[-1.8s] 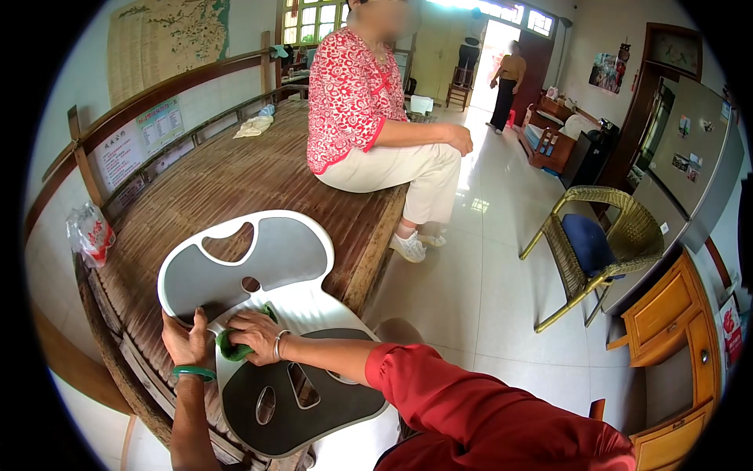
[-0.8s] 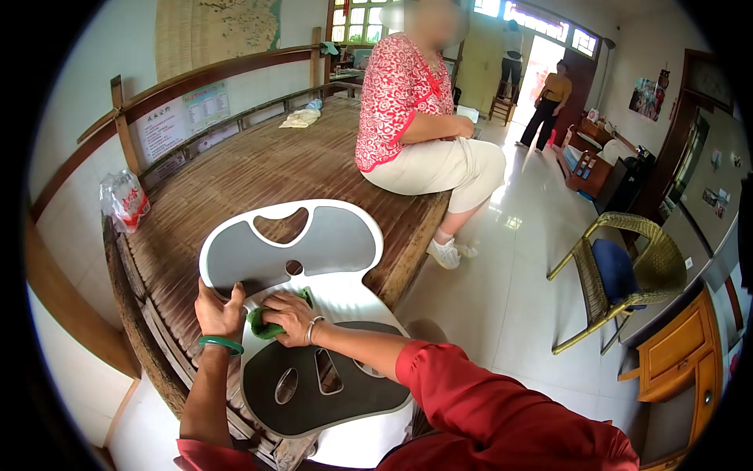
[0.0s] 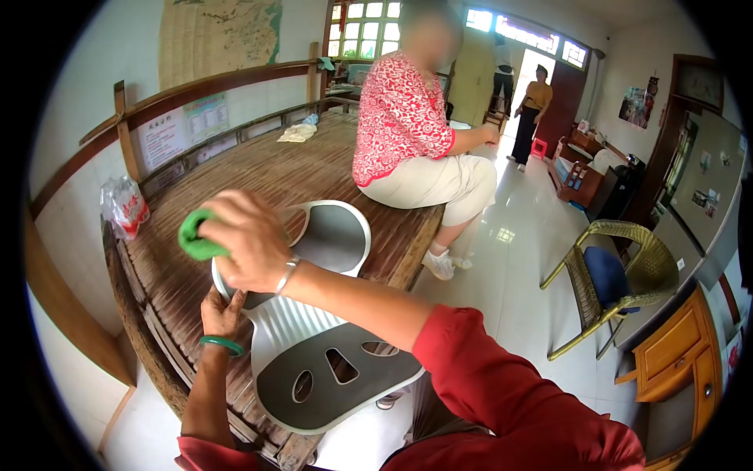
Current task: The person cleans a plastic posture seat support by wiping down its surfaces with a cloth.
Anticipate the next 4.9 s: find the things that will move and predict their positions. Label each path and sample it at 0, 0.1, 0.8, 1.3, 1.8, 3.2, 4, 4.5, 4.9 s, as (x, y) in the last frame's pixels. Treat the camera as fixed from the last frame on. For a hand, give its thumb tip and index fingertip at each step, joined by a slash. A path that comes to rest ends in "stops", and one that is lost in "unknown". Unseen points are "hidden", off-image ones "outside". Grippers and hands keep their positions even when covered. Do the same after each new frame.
white and gray plastic seat support: (304, 316) (308, 315) (321, 307) (326, 308) (321, 311) (284, 317) (268, 333) (261, 333) (285, 311)
green cloth: (205, 233) (219, 272) (300, 217) (325, 219) (343, 218) (355, 267) (205, 269) (206, 269) (226, 263)
left hand: (241, 290)/(233, 279) (242, 294)/(238, 285) (255, 292)/(254, 289) (254, 293)/(254, 288) (253, 298)/(252, 296) (243, 307)/(237, 292) (165, 273)/(216, 269) (180, 277)/(178, 240) (199, 272)/(197, 241)
right hand: (222, 247)/(217, 229) (220, 298)/(217, 281) (295, 215)/(299, 200) (318, 197)/(330, 201) (349, 203)/(353, 201) (358, 218)/(342, 220) (184, 277)/(187, 256) (196, 284)/(191, 262) (237, 179)/(234, 189)

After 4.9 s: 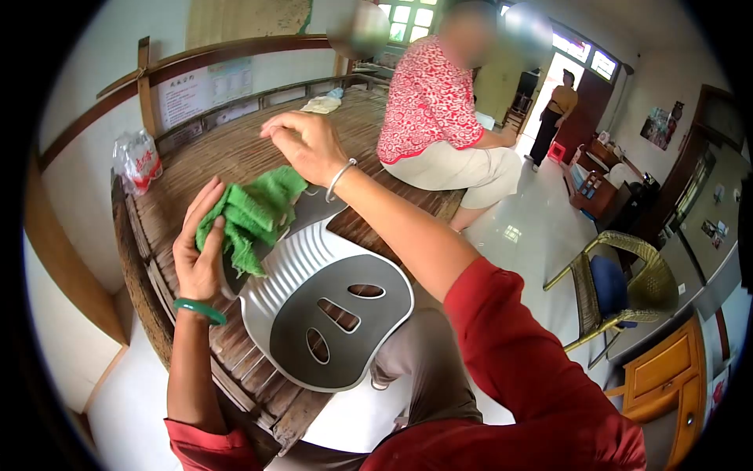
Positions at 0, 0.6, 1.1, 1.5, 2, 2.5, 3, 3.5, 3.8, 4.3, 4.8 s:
white and gray plastic seat support: (308, 271) (331, 278) (332, 274) (337, 274) (342, 276) (346, 272) (348, 270) (336, 276) (341, 283) stops
green cloth: (251, 214) (268, 215) (281, 215) (269, 223) (266, 227) (248, 232) (242, 232) (249, 230) (251, 234) (248, 245) (312, 276)
left hand: (220, 220)/(222, 187) (215, 226)/(225, 185) (268, 195)/(253, 181) (247, 202)/(236, 186) (244, 205)/(239, 185) (233, 219)/(219, 197) (224, 218)/(213, 200) (225, 213)/(220, 201) (229, 216)/(222, 203) (252, 242)/(223, 210) (297, 285)/(296, 256)
right hand: (274, 129)/(268, 140) (302, 178)/(320, 197) (303, 187)/(316, 201) (309, 205)/(319, 206) (319, 211)/(328, 214) (338, 216)/(347, 218) (330, 212)/(340, 216) (275, 222)/(281, 219) (293, 222)/(299, 228) (306, 223)/(306, 223) (317, 220)/(317, 219)

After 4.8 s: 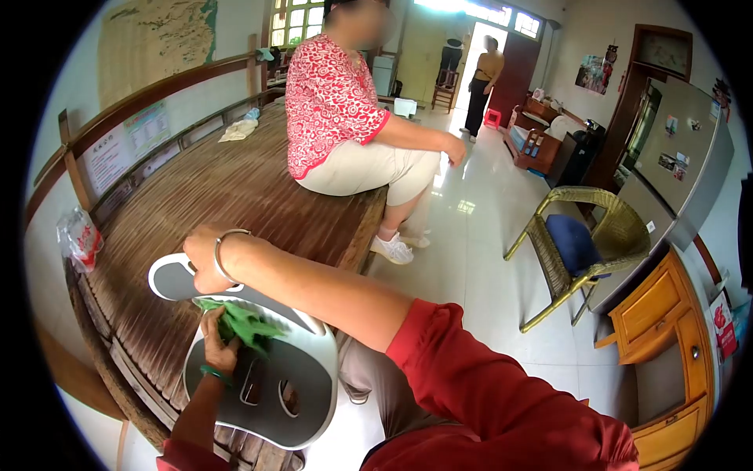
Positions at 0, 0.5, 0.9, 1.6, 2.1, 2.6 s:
green cloth: (241, 323) (241, 326) (218, 331) (209, 334) stops
left hand: (232, 334)/(220, 308) (215, 331)/(212, 312) (190, 325)/(189, 311) (191, 326)/(184, 306) (208, 346)/(184, 318) (189, 325)/(182, 307)
right hand: (210, 280)/(214, 275) (206, 278)/(207, 273) (200, 282)/(199, 275) (194, 291)/(193, 281) (195, 293)/(192, 284) (193, 304)/(191, 294)

